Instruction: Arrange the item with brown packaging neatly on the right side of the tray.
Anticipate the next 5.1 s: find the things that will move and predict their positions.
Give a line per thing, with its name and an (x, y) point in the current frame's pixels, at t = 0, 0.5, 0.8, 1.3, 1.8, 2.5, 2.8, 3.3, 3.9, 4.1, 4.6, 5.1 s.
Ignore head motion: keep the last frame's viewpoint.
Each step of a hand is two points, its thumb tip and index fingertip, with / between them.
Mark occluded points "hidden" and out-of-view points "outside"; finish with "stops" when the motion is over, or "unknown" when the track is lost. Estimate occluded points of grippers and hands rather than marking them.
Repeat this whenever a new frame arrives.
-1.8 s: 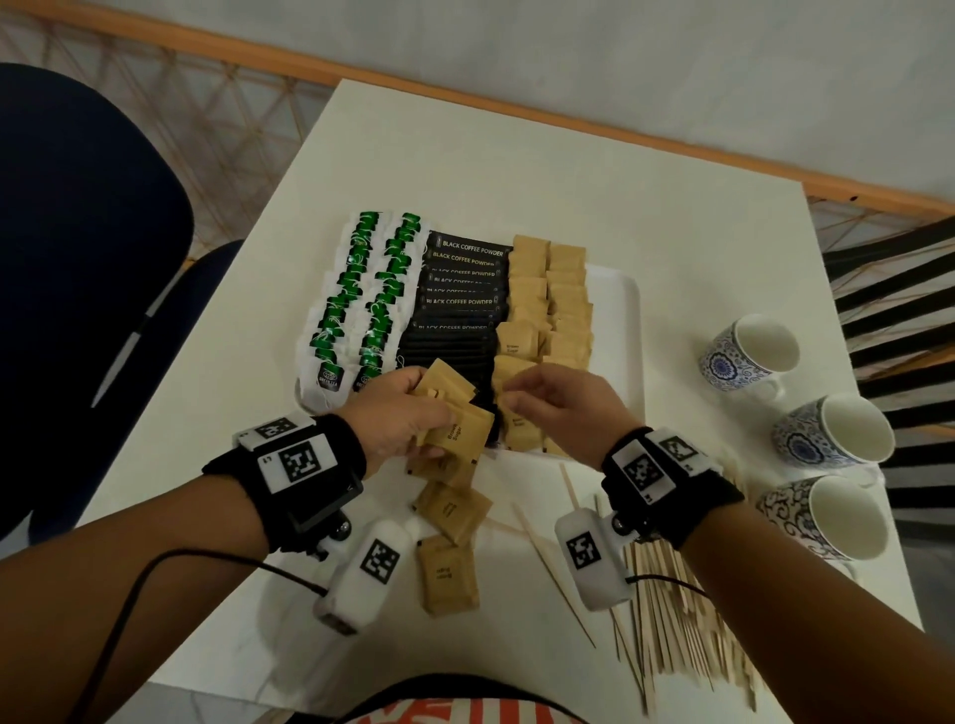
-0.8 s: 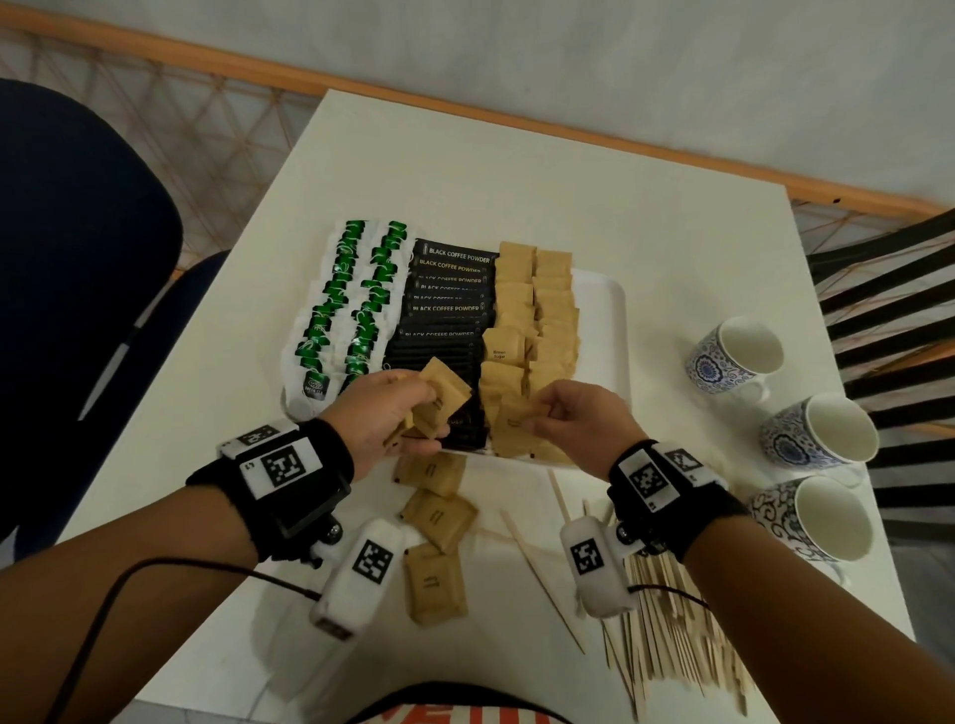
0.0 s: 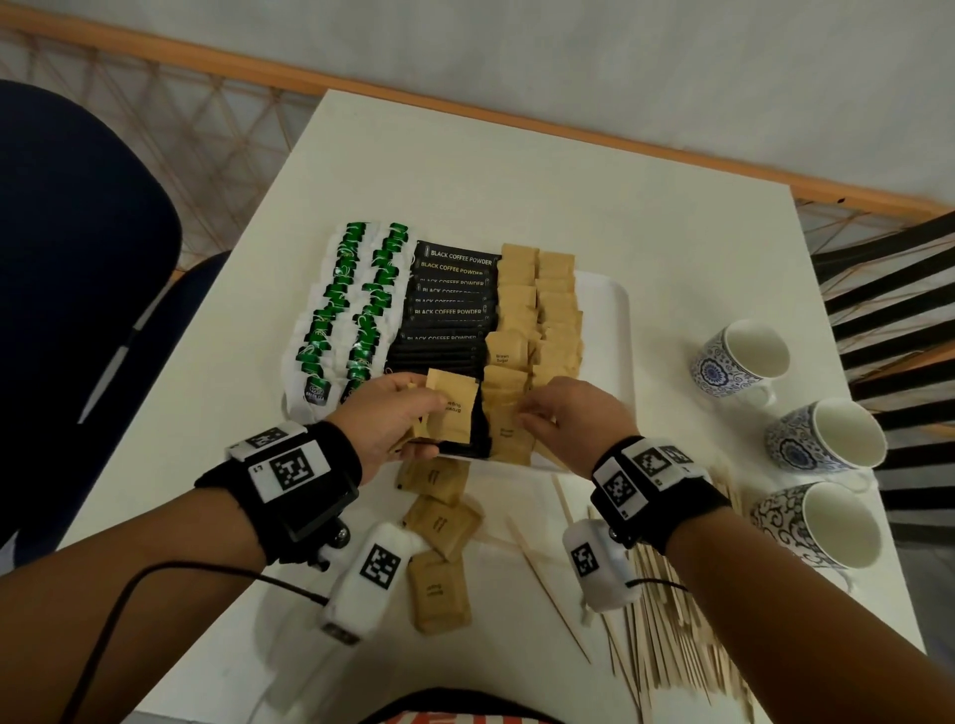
brown sugar packet: (451, 406) (510, 420) (540, 399) (576, 400) (563, 423) (560, 430) (560, 432) hidden hidden hidden hidden hidden
brown sugar packet: hidden hidden hidden hidden hidden (511, 422) (522, 409) (544, 412) (591, 433) (585, 439) (564, 447) (566, 418)
left hand: (448, 398)/(454, 390) (490, 400)/(505, 401) (512, 398)/(521, 393) (542, 410)/(546, 405) (544, 453)/(550, 439) (509, 396)/(536, 405) (507, 407)/(523, 378) (531, 408)/(534, 390) (562, 419)/(570, 410) (565, 438)/(573, 417) (562, 412)/(577, 390) (561, 425)/(555, 418)
right hand: (519, 411)/(516, 406) (537, 416)/(498, 379) (549, 407)/(539, 390) (575, 400)/(582, 399) (565, 424)/(579, 426) (568, 423)/(563, 416) (575, 387)/(570, 388) (570, 413)/(555, 392) (608, 434)/(609, 433) (605, 444)/(606, 441) (580, 443)/(587, 448) (579, 409)/(585, 415)

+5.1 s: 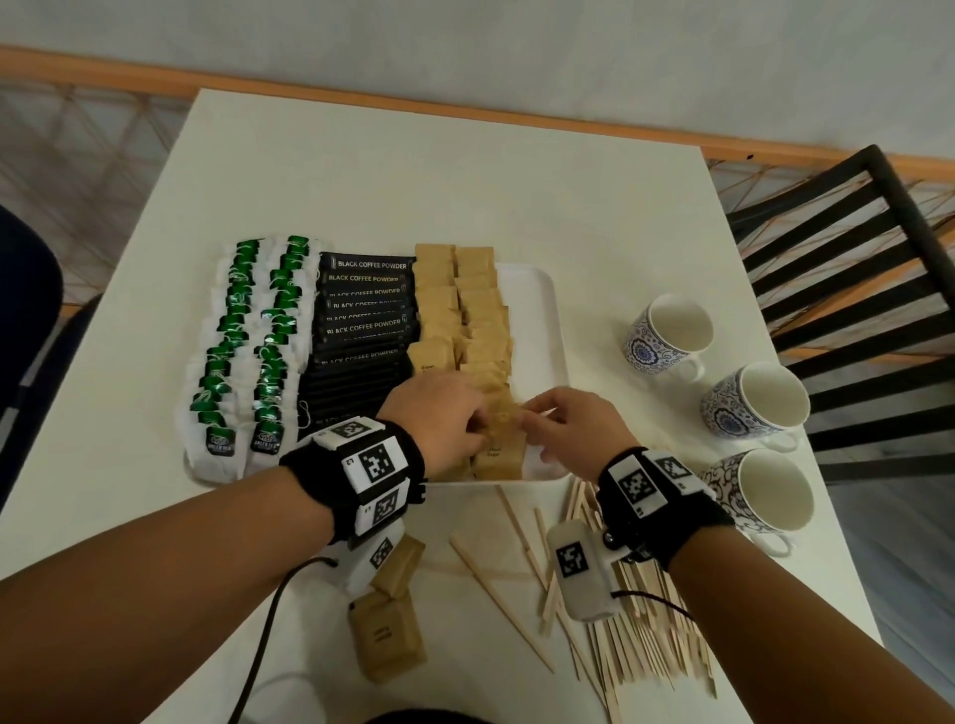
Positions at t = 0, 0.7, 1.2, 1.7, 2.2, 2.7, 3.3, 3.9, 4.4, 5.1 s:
brown sugar packet: (503, 422) (549, 398) (538, 413) (503, 445) (494, 446) (484, 450) stops
brown sugar packet: (398, 566) (398, 566) (398, 566) (398, 566) (398, 566) (380, 591) (372, 579) (364, 572) (355, 577) (380, 592)
brown sugar packet: (386, 634) (386, 634) (386, 634) (386, 634) (386, 634) (386, 634) (393, 635) (324, 569) (317, 563) (342, 572)
brown sugar packet: (376, 518) (376, 518) (376, 518) (376, 518) (376, 518) (376, 518) (376, 518) (354, 536) (352, 539) hidden
left hand: (496, 434)/(490, 426) (495, 410)/(488, 418) (495, 404)/(485, 408) (488, 397)/(483, 406) (474, 386)/(470, 395) (375, 647)/(396, 605) (366, 683)/(369, 657) (335, 590)/(347, 531) (312, 585)/(336, 537) (343, 595)/(362, 533)
right hand: (512, 413)/(521, 418) (580, 389)/(582, 381) (554, 411)/(551, 396) (529, 446)/(529, 449) (521, 440)/(539, 452) (402, 524)/(403, 516) (396, 563)/(399, 535) (365, 599)/(369, 524) (355, 596)/(356, 521) (371, 525)/(358, 505)

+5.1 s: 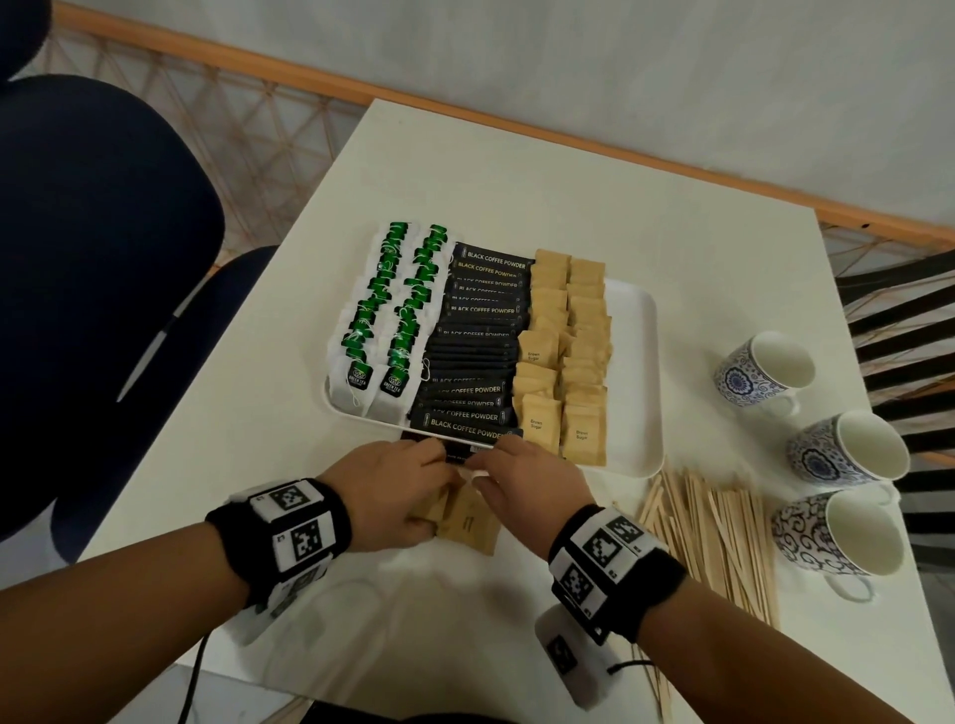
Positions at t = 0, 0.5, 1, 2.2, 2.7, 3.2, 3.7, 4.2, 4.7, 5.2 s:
brown sugar packet: (472, 522) (472, 522) (472, 522) (472, 522) (472, 522) (472, 527) (504, 477) (542, 435) (589, 415) (570, 410)
brown sugar packet: (433, 511) (439, 531) (411, 513) (411, 513) (411, 513) (433, 516) (457, 478) (468, 457) (488, 459) (490, 444)
brown sugar packet: hidden hidden (445, 503) (445, 503) (445, 503) (450, 513) (463, 471) (455, 472) (473, 473) (474, 458)
black coffee powder sachet: (446, 448) (438, 452) (444, 438) (461, 427) stops
left hand: (435, 527)/(455, 482) (440, 564)/(457, 501) (421, 428)/(417, 433) (443, 401)/(439, 403) (447, 409)/(448, 392) (443, 549)/(458, 486) (466, 501)/(458, 481) (517, 433)/(508, 428) (537, 436)/(525, 435) (531, 398)/(536, 397)
right hand: (472, 470)/(459, 455) (468, 465)/(468, 443) (475, 443)/(467, 442) (489, 423)/(489, 408) (497, 418)/(495, 397) (460, 553)/(470, 495) (510, 490)/(531, 505) (540, 445)/(542, 437) (592, 426)/(589, 417) (589, 409)/(583, 393)

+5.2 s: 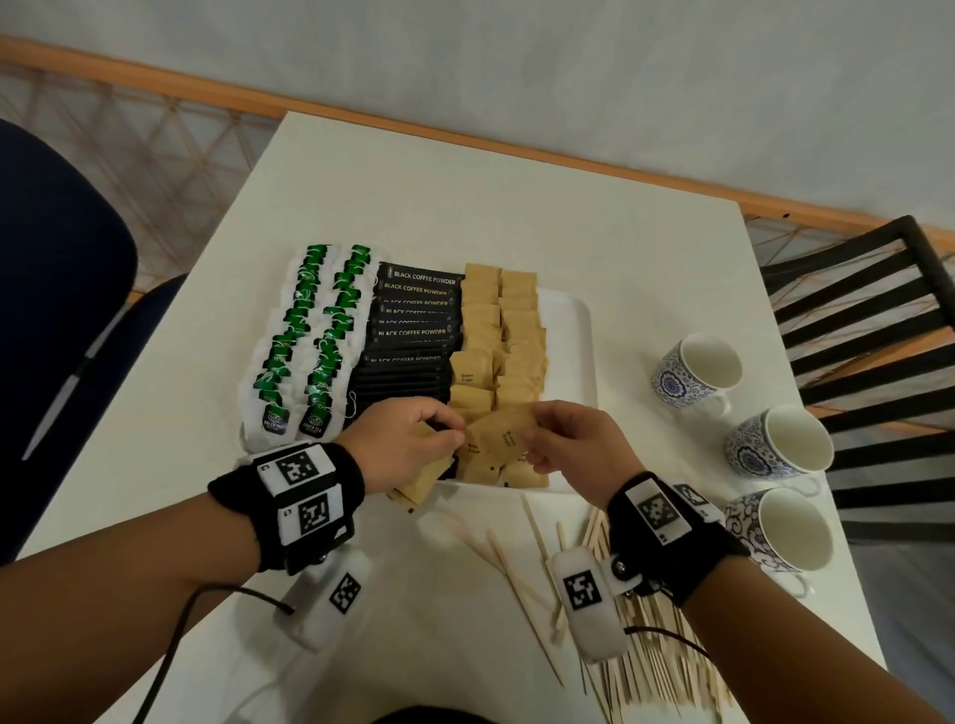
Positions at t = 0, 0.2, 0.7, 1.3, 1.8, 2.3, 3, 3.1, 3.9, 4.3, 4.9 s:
brown sugar packet: (503, 436) (499, 434) (509, 426) (488, 451) (476, 442) (477, 456) stops
brown sugar packet: (421, 482) (439, 481) (435, 487) (410, 532) (388, 484) (435, 444) (480, 439) (475, 441) (531, 448) (525, 443) (527, 467)
brown sugar packet: (407, 497) (423, 494) (420, 498) (396, 542) (374, 497) (428, 466) (440, 478) (436, 482) (446, 424) (446, 415) (483, 431)
left hand: (462, 428)/(468, 425) (473, 425)/(466, 449) (471, 432)/(471, 444) (455, 478)/(472, 465) (420, 430)/(433, 447) (441, 446)/(452, 408) (455, 442)/(470, 426) (452, 441)/(472, 426) (432, 421)/(448, 391) (433, 408)/(442, 387) (467, 419)/(475, 399)
right hand: (524, 432)/(516, 416) (520, 432)/(517, 407) (515, 433)/(519, 423) (508, 439)/(497, 432) (484, 425)/(474, 420) (478, 419)/(465, 413) (508, 433)/(501, 418) (507, 436)/(484, 414) (547, 441)/(536, 434) (536, 434)/(529, 430) (492, 417)/(488, 391)

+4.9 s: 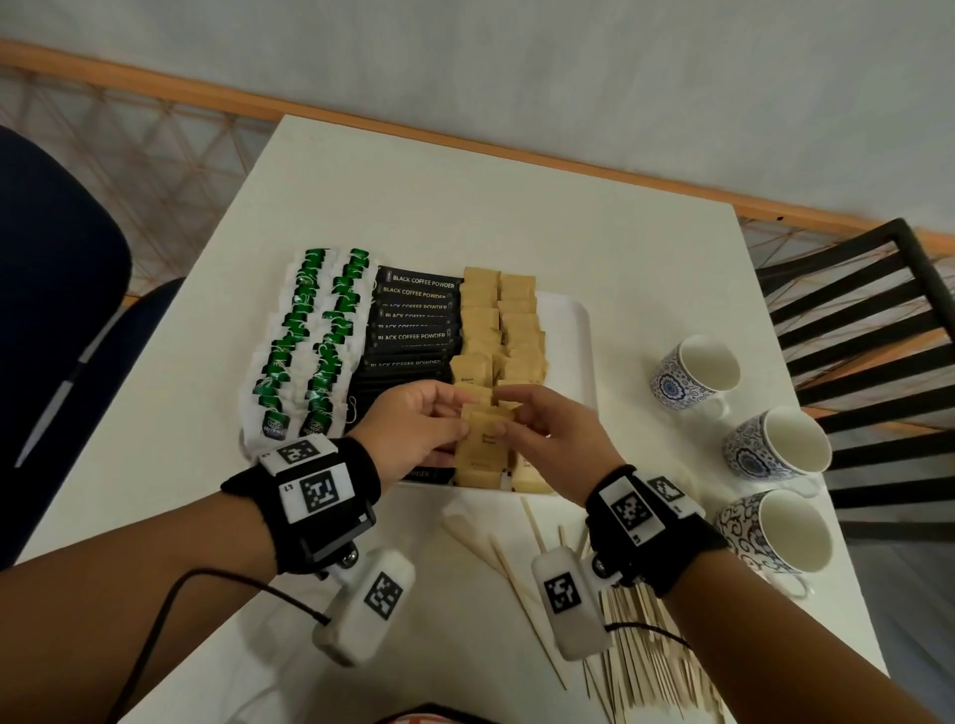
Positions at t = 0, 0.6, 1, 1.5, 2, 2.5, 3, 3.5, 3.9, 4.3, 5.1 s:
brown sugar packet: (485, 436) (497, 422) (479, 453) (477, 455) hidden hidden hidden hidden (479, 456) stops
left hand: (468, 424)/(476, 403) (468, 413)/(480, 400) (440, 423)/(455, 411) (402, 444)/(410, 431) (396, 463)/(401, 442) (383, 454)/(390, 438) (376, 505)/(388, 470) (386, 483)/(399, 426) (436, 442)/(414, 356) (438, 453)/(423, 370) (453, 422)/(457, 350)
right hand: (494, 421)/(489, 395) (510, 424)/(513, 423) (484, 450)/(472, 439) (482, 443)/(475, 437) (439, 435)/(432, 422) (432, 439)/(428, 404) (414, 389)/(430, 371) (403, 387)/(413, 363) (483, 384)/(489, 336) (483, 457)/(533, 366) (531, 459)/(566, 387)

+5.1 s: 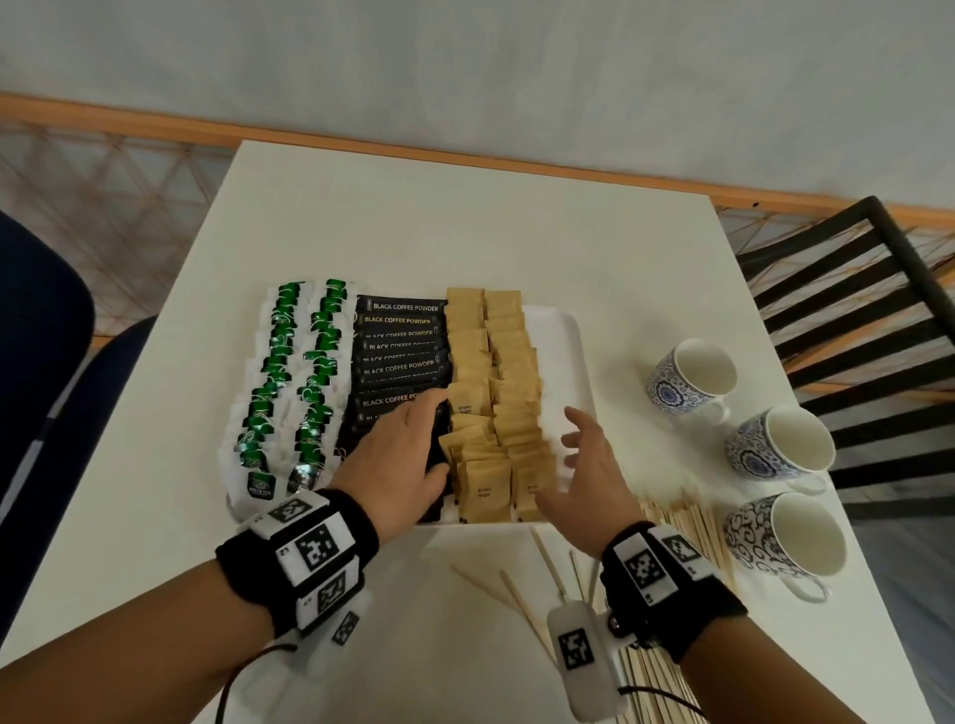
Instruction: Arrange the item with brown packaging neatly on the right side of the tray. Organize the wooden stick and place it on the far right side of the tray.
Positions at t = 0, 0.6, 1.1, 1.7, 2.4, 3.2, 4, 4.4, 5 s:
bunch of wooden stir sticks: (667, 605) (667, 605) (667, 605) (667, 605) (666, 607) (662, 603) (586, 644) (487, 654) (511, 667)
left hand: (452, 457)/(448, 381) (441, 438)/(439, 370) (445, 430)/(455, 369) (484, 558)/(501, 552) (514, 609)/(560, 585) (651, 641)/(653, 621) (520, 647)/(515, 563) (498, 611)/(491, 549) outside
right hand: (536, 485)/(563, 406) (518, 469)/(545, 406) (518, 469)/(538, 411) (631, 551)/(613, 525) (641, 633)/(708, 544) (620, 666)/(670, 548) (629, 722)/(587, 625) (523, 693)/(476, 608) (546, 632)/(517, 537)

